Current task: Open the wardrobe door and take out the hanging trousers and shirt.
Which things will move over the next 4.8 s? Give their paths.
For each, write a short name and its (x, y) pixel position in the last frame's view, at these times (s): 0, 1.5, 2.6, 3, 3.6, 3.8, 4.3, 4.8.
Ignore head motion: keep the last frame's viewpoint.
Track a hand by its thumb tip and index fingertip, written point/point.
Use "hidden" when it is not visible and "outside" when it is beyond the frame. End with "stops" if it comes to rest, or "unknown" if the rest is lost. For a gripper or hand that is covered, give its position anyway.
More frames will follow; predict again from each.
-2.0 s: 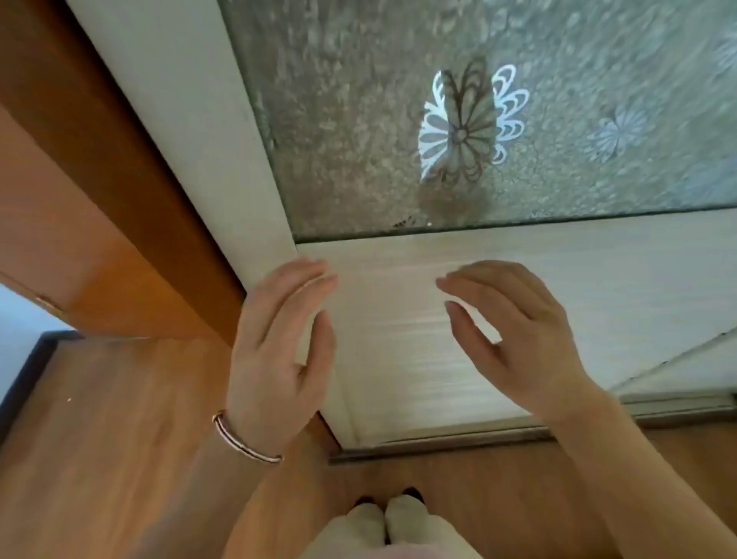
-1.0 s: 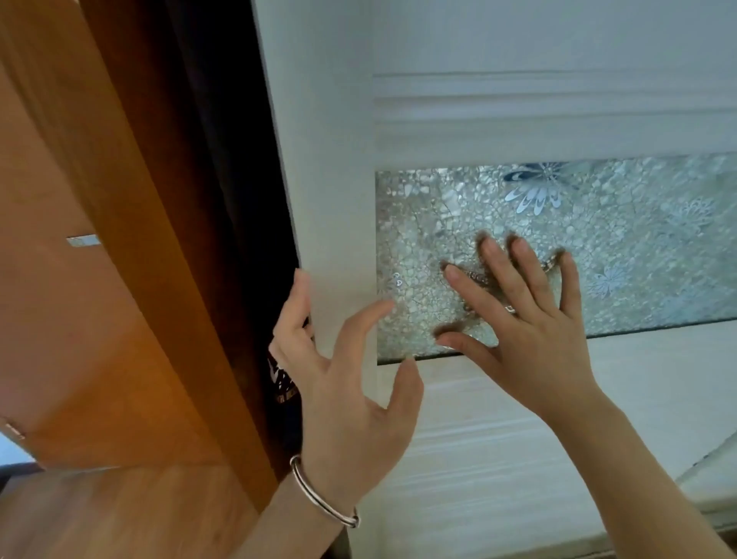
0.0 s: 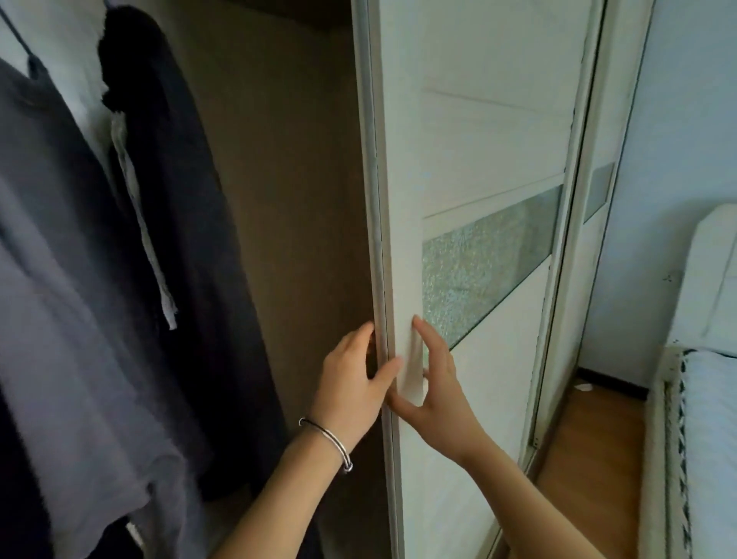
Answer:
white sliding wardrobe door: (484, 265) (495, 211) hidden hidden hidden hidden hidden hidden
black trousers on purple hanger: (201, 277) (201, 277) (145, 200) (91, 232) hidden hidden hidden hidden
grey T-shirt on blue hanger: (75, 346) (75, 346) (12, 199) outside hidden hidden hidden hidden
left hand: (404, 350)/(384, 308) (307, 200)/(311, 192) outside outside unknown
right hand: (375, 388)/(411, 315) (352, 228)/(345, 227) outside outside unknown

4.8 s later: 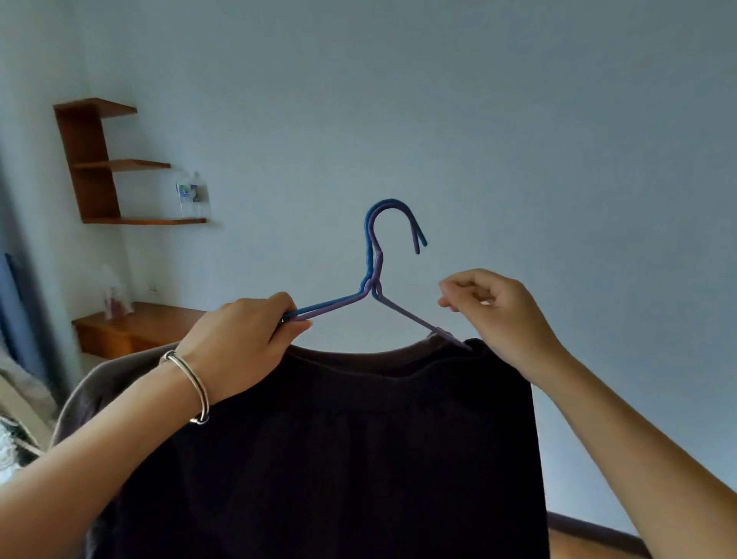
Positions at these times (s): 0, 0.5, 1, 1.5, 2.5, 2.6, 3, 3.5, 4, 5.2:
black trousers on purple hanger: (357, 467) (327, 366) (179, 359) (58, 399) outside outside outside outside hidden hidden
grey T-shirt on blue hanger: (104, 386) (136, 344) (18, 449) (114, 395) outside outside outside outside outside outside
left hand: (310, 312)/(291, 319) (270, 265)/(258, 266) (116, 280)/(102, 277) outside outside outside unknown
right hand: (440, 287)/(431, 292) (342, 263)/(337, 255) (184, 264)/(195, 270) (49, 290)/(52, 293) outside outside outside unknown

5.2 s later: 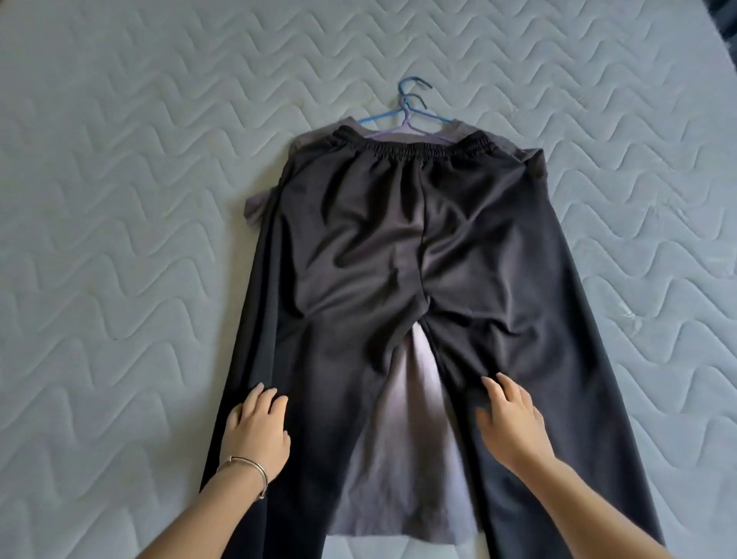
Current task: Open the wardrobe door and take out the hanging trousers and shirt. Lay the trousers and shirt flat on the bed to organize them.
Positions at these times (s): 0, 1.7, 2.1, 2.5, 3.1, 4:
black trousers on purple hanger: (420, 300) (341, 409) (320, 428) (320, 428) (320, 428) hidden
left hand: (287, 419)/(287, 385) outside outside outside unknown
right hand: (481, 404)/(485, 372) outside outside outside outside outside

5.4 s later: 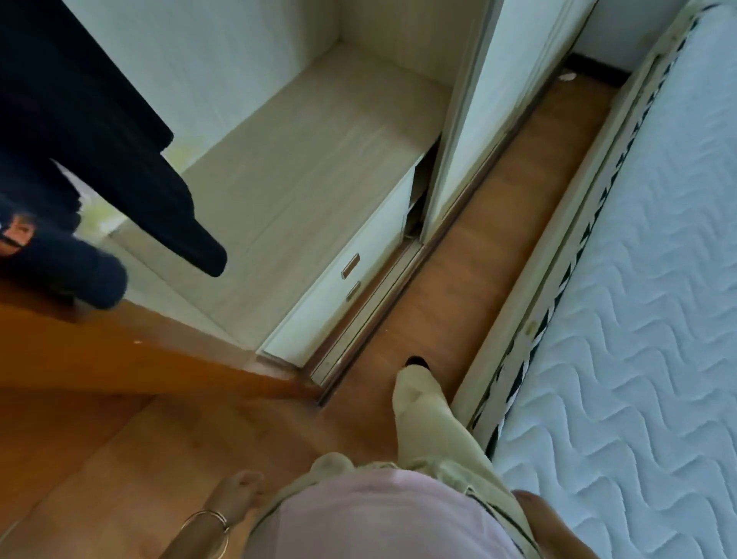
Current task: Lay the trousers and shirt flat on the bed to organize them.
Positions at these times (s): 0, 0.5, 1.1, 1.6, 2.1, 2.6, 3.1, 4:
black Li-Ning T-shirt on blue hanger: (109, 138) (109, 138) (109, 138) (109, 138) (109, 138) outside hidden outside
navy printed shorts on purple hanger: (46, 236) (46, 236) (46, 236) (46, 236) (46, 236) hidden hidden outside
left hand: (263, 481)/(266, 485) (340, 361)/(347, 361) (331, 288)/(337, 282) (218, 128)/(219, 116) unknown
right hand: (502, 489)/(495, 492) (535, 274)/(529, 281) (506, 228)/(506, 238) (337, 82)/(328, 94) unknown

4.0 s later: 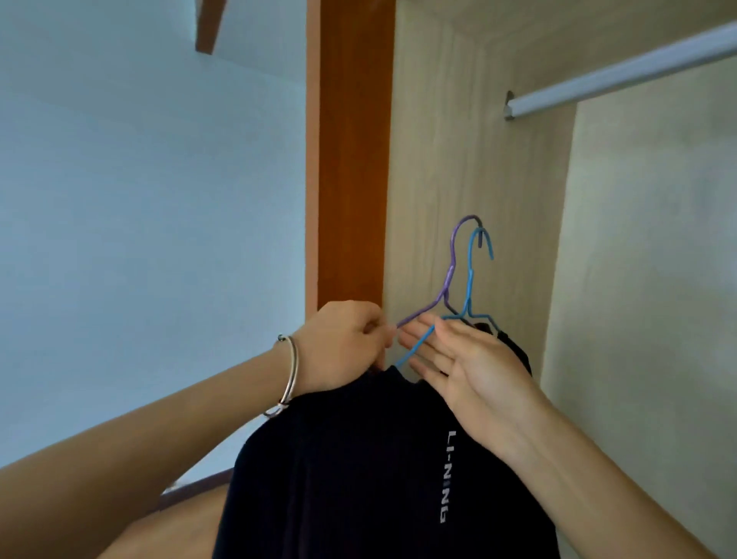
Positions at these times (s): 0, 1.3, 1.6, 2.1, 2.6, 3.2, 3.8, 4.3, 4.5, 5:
black Li-Ning T-shirt on blue hanger: (403, 484) outside outside outside hidden hidden hidden hidden hidden hidden
navy printed shorts on purple hanger: (259, 484) outside outside outside hidden hidden hidden hidden hidden hidden
left hand: (393, 320)/(392, 347) outside outside outside unknown
right hand: (432, 320)/(410, 311) outside outside outside outside unknown

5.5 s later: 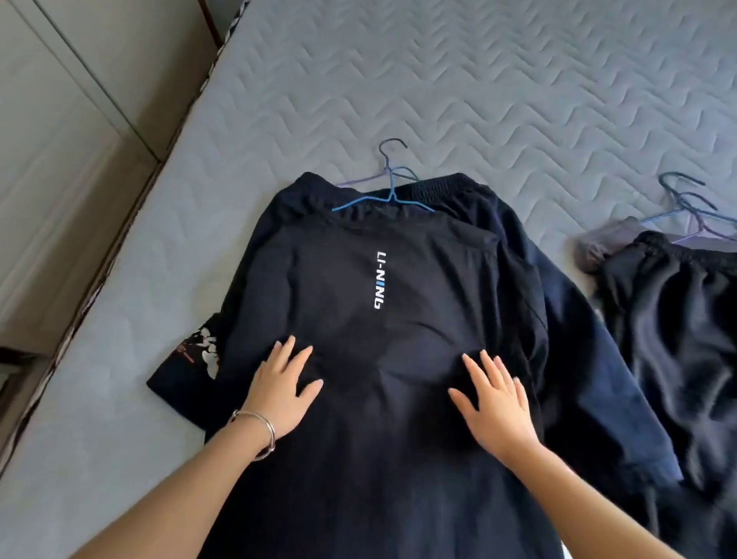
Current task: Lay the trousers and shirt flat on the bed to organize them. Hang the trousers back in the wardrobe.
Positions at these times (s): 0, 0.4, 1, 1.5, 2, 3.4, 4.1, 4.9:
black trousers on purple hanger: (685, 369) (685, 369) (685, 369) (685, 369) (685, 369) (685, 369) (730, 402) outside
black Li-Ning T-shirt on blue hanger: (380, 392) (383, 424) (377, 460) (338, 391) stops
left hand: (319, 373)/(310, 338) outside/(204, 512) outside outside unknown
right hand: (454, 382)/(468, 346) outside/(532, 515) outside unknown

